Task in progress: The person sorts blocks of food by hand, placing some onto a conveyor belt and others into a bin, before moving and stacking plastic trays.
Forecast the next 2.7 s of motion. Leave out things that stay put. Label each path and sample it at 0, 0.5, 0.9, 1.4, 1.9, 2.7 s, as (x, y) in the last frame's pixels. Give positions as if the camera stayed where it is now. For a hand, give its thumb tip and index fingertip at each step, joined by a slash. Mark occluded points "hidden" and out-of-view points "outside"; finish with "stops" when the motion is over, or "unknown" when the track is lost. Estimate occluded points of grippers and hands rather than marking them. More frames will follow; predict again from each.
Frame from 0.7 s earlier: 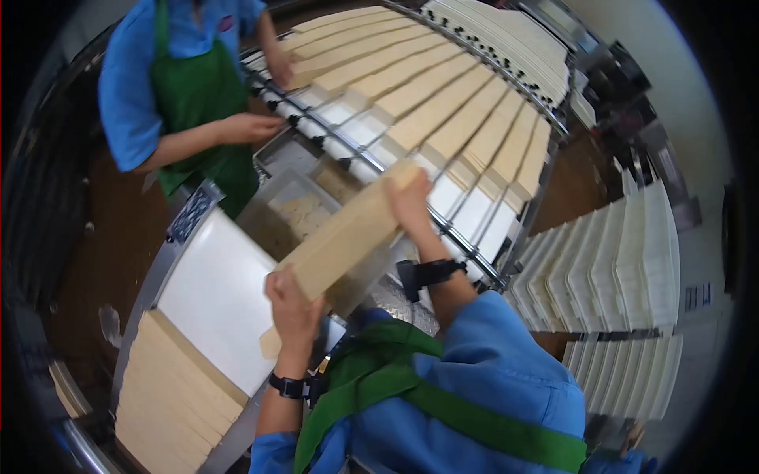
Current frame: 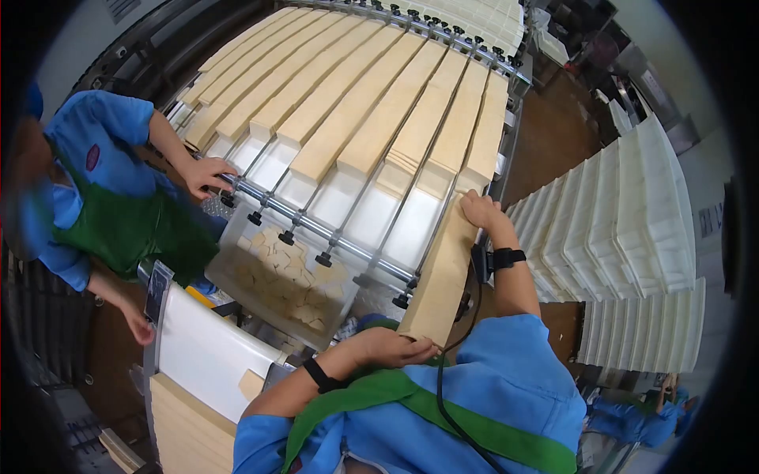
long beige block of food sheets: (444, 270) (457, 240) (469, 222) stops
left hand: (411, 354)/(433, 349) (432, 318)/(444, 307) (433, 320)/(434, 308) (315, 289)/(308, 271) (294, 340)/(294, 337) (292, 340)/(293, 336)
right hand: (465, 200)/(468, 199) (459, 180)/(476, 164) (449, 297)/(448, 266) (437, 300)/(436, 297) stops

